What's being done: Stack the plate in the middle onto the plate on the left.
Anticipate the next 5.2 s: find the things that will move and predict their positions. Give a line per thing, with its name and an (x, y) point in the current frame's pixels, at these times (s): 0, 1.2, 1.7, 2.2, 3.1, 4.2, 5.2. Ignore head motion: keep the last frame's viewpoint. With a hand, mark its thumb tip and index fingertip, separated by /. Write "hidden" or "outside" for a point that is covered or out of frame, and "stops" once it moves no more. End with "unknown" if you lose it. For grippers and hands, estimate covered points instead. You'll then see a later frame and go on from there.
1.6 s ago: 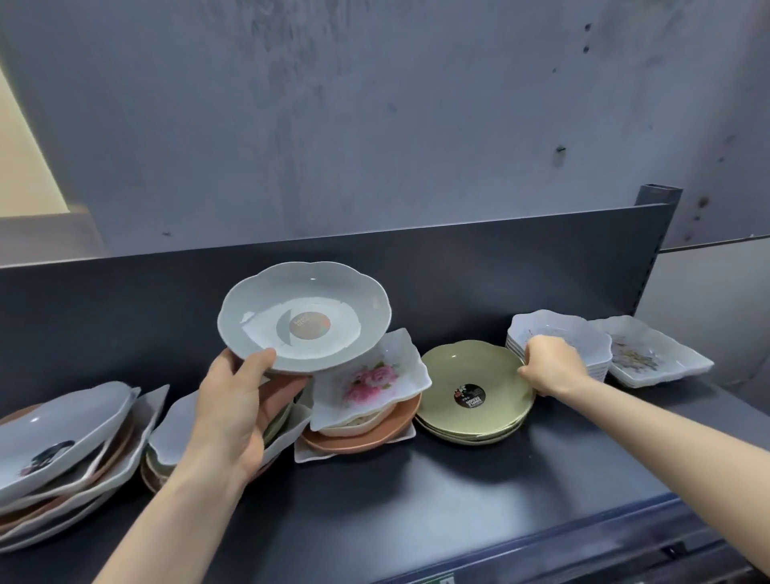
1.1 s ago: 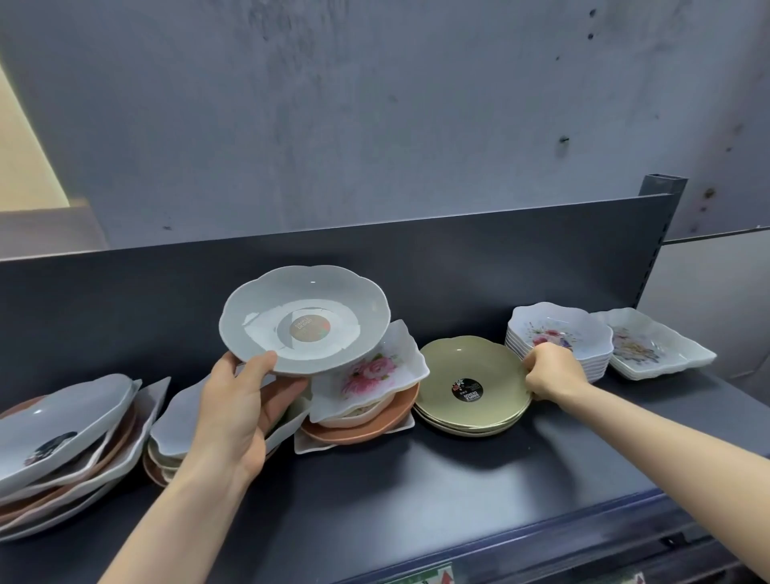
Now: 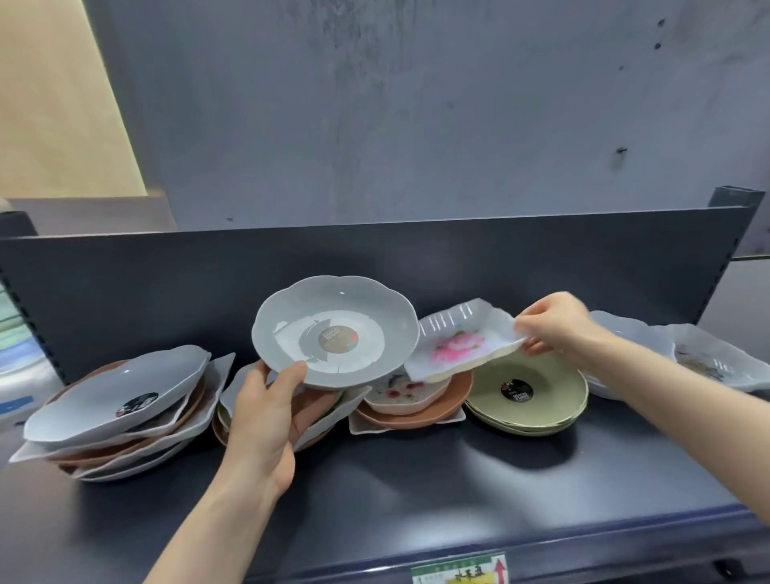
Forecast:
gray scalloped plate: (336, 331) (634, 298) (616, 312) (496, 331) (312, 337) (467, 297) (487, 302)
square dish with pink rose: (462, 342) (735, 342) (711, 356) (705, 359) stops
white scalloped floral bowl: (403, 390) (403, 390) (403, 390) (404, 386) (404, 379) (625, 312) (611, 335)
left hand: (308, 361)/(303, 339) (622, 318)/(607, 305) (607, 335)/(589, 319) (481, 362)/(466, 344) (286, 372)/(274, 346) (457, 330)/(432, 313) (485, 337)/(456, 317)
right hand: (526, 331)/(515, 335) outside (758, 343)/(743, 346) (610, 335)/(588, 332) (457, 361)/(454, 361) (696, 310)/(673, 305) (653, 313)/(637, 311)

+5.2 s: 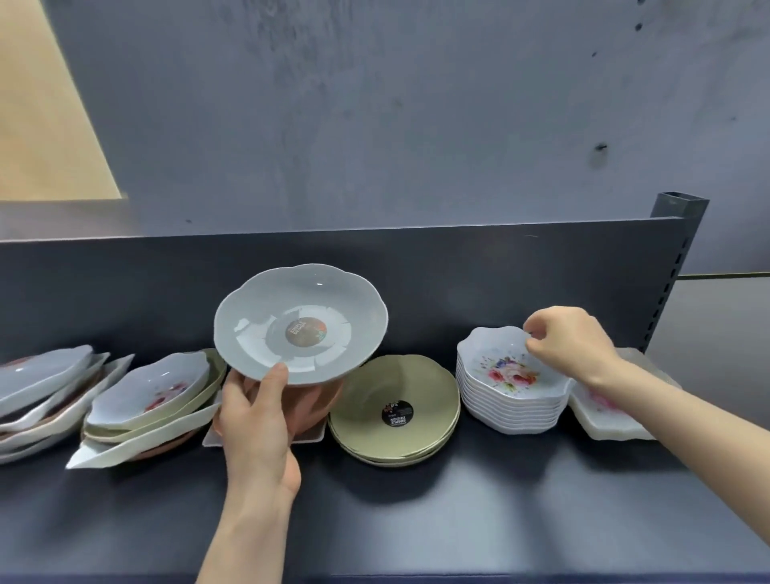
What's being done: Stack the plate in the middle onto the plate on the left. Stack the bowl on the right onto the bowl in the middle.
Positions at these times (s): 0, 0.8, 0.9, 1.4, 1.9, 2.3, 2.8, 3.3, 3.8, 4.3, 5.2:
gray scalloped plate: (301, 324) (20, 421) outside outside outside (64, 354) (223, 374) (366, 366) (363, 328) (349, 343) (172, 477)
white scalloped floral bowl: (150, 390) (150, 390) (150, 390) (150, 390) (149, 384) (203, 374) (393, 415) (570, 424) (535, 349) (515, 361) (498, 349)
left hand: (280, 362)/(265, 338) outside outside outside outside outside (117, 450)/(111, 411) (343, 426)/(325, 394) (364, 362)/(343, 344) (381, 377)/(364, 358) (132, 573)/(105, 555)
right hand: (540, 341)/(530, 336) (302, 373)/(288, 376) (272, 374)/(258, 378) (205, 368)/(205, 370) (194, 365)/(191, 363) (255, 372)/(250, 367) (468, 430)/(454, 415) (655, 460)/(634, 436) (602, 364)/(583, 350) (568, 348)/(557, 345) (368, 383)/(351, 385)

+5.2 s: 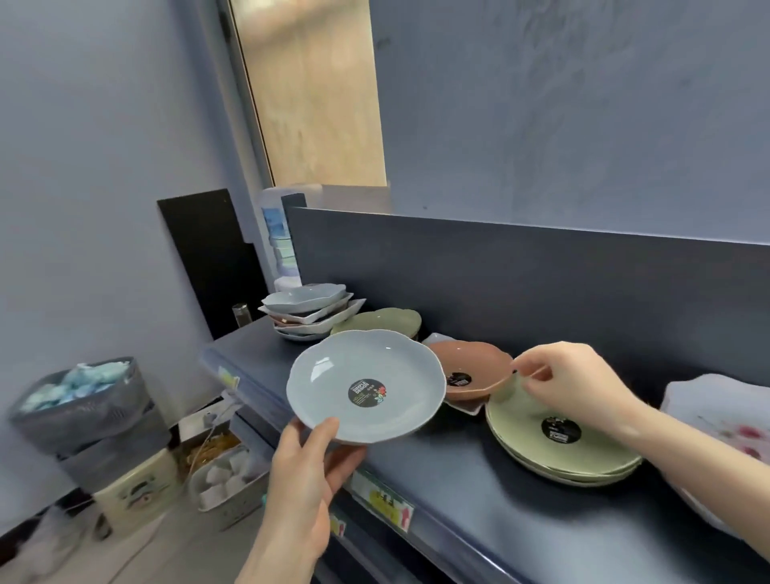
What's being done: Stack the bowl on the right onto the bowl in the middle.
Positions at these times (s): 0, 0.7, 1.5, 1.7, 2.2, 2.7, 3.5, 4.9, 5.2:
gray scalloped plate: (366, 385) (242, 288) (298, 288) stops
green scalloped plate: (383, 323) (383, 323) (385, 338) (386, 340) (413, 299) (443, 351) (540, 415) (560, 423) (560, 423)
square floral dish: (360, 357) (360, 357) (360, 357) (360, 357) (360, 357) (370, 350) (400, 297) (555, 374) (663, 404)
left hand: (332, 418)/(324, 401) (213, 299)/(213, 298) (264, 287)/(265, 287) (264, 287)/(261, 290) (343, 276)/(358, 273) (402, 328)/(418, 335) (404, 265)/(398, 270) (506, 349)/(506, 353) (592, 359)/(587, 367)
right hand: (530, 380)/(512, 375) (387, 333)/(378, 331) (415, 321)/(417, 312) (414, 330)/(411, 322) (450, 287)/(444, 275) (487, 376)/(486, 348) (626, 445)/(632, 417) (619, 410)/(634, 435) outside/(754, 474)

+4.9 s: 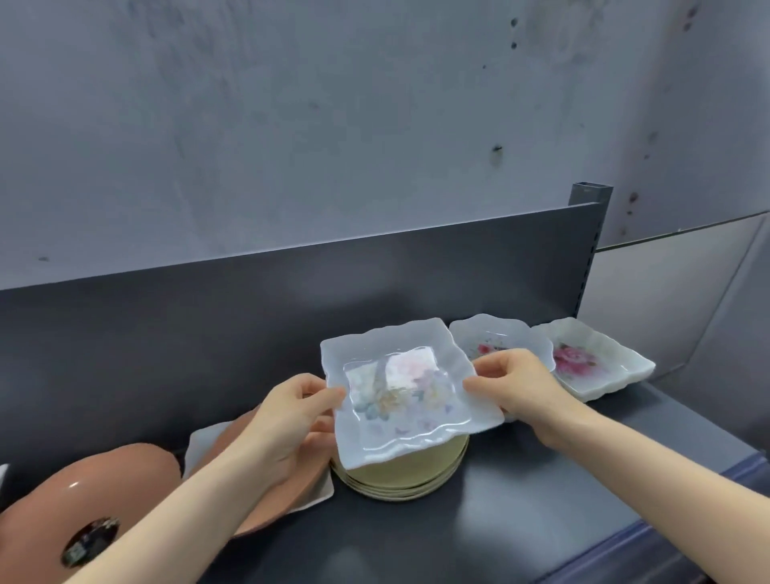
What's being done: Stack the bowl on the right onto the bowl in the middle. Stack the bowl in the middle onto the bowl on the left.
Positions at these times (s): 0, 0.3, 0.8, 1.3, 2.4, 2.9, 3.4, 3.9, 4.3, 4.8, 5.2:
square floral dish: (407, 390) (486, 364) (632, 322) (578, 355) hidden hidden hidden hidden hidden (595, 363) (595, 363)
orange scalloped plate: (277, 482) (277, 482) (277, 482) (277, 482) (277, 482) (255, 431) (101, 466) (120, 503) (125, 525) stops
orange scalloped plate: (84, 518) (84, 518) (84, 518) (84, 518) (84, 518) (84, 518) (84, 518) (84, 518) (84, 518) (84, 518) outside
square floral dish: (217, 448) (217, 448) (217, 448) (217, 448) (217, 448) (217, 448) (217, 448) (217, 448) (217, 448) (242, 477) (273, 416)
left hand: (343, 395)/(340, 400) (424, 357)/(423, 366) (449, 361)/(448, 349) (467, 411)/(465, 402) outside outside outside (26, 438)/(61, 427) (101, 470)/(125, 459) (111, 479)/(125, 464) (143, 457)/(181, 443)
right hand: (470, 388)/(477, 400) (551, 373)/(539, 376) (684, 318)/(671, 315) (630, 352)/(643, 353) (341, 440)/(339, 408) (333, 396)/(309, 377) (235, 439)/(219, 413) (276, 475)/(258, 456) (280, 535)/(271, 541) (267, 524)/(267, 522) (314, 479)/(322, 447)

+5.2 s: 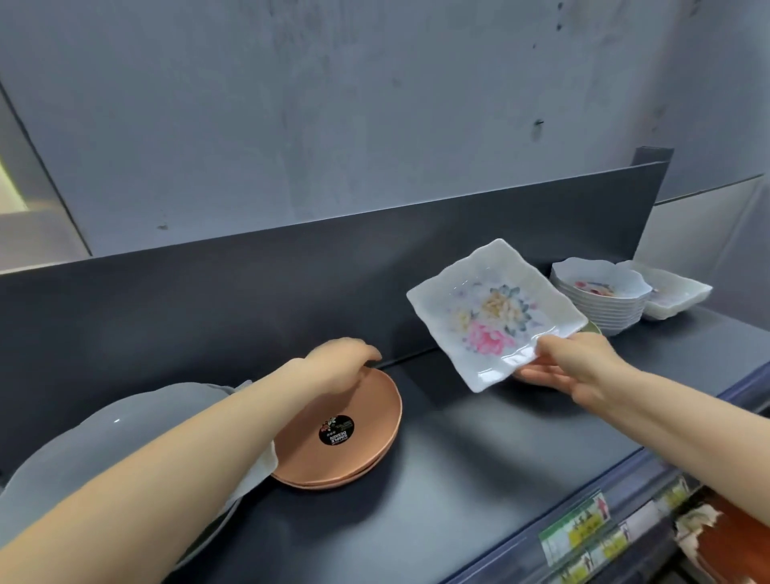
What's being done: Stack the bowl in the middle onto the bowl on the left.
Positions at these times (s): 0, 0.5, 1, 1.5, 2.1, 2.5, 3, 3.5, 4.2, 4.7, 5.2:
orange scalloped plate: (337, 426) (403, 411) (419, 380) (437, 377) (430, 378) stops
orange scalloped plate: (336, 482) (409, 473) (460, 428) (515, 415) hidden hidden hidden hidden hidden hidden hidden
square floral dish: (496, 315) (633, 330) (699, 309) (721, 319) (745, 264) (688, 263) (668, 283) stops
left hand: (359, 368)/(374, 361) (383, 364)/(374, 366) (406, 430)/(398, 422) (459, 364)/(440, 334) (612, 274)/(609, 262) (594, 270)/(586, 256) (624, 293)/(607, 278) (654, 324)/(628, 307) outside outside outside
right hand: (536, 355)/(527, 338) (673, 375)/(664, 364) (735, 345)/(718, 337) (748, 348)/(742, 346) outside (708, 248)/(710, 259) (666, 264)/(672, 269) (666, 269)/(646, 262) (639, 474)/(593, 451) (412, 515)/(376, 492) (272, 423)/(251, 413)

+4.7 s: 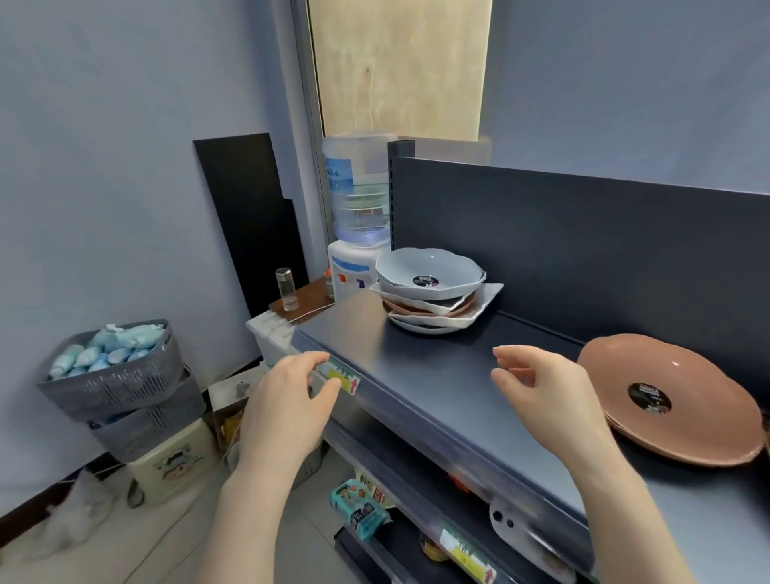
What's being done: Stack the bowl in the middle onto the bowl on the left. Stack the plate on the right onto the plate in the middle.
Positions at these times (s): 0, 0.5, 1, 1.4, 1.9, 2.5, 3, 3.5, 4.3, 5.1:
gray scalloped plate: (428, 270) (428, 270) (422, 267) (413, 252) (418, 245) (470, 277) (470, 332) (471, 288) (372, 224) (372, 224)
gray scalloped plate: (430, 293) (430, 293) (413, 303) (397, 292) (396, 290) (439, 328) (443, 373) (457, 327) (384, 257) (384, 257)
square floral dish: (427, 303) (427, 303) (427, 303) (427, 303) (427, 303) (427, 303) (427, 303) (427, 303) (423, 289) (498, 278)
orange scalloped plate: (427, 311) (427, 311) (427, 311) (427, 311) (427, 311) (427, 311) (427, 311) (427, 311) (412, 295) (453, 272)
left hand: (335, 371)/(329, 346) (364, 277)/(363, 258) (387, 253)/(398, 259) (393, 246)/(410, 243) (419, 256)/(429, 238) (471, 291)/(491, 275) (440, 275)/(454, 263) (405, 263)/(414, 251) (371, 274)/(376, 267) (399, 252)/(408, 239)
right hand: (499, 373)/(493, 348) (484, 294)/(480, 283) (478, 273)/(481, 289) (473, 282)/(464, 270) (489, 305)/(470, 282) (574, 381)/(574, 350) (544, 421)/(535, 399) (530, 375)/(526, 357) (458, 302)/(455, 302) (529, 306)/(541, 293)

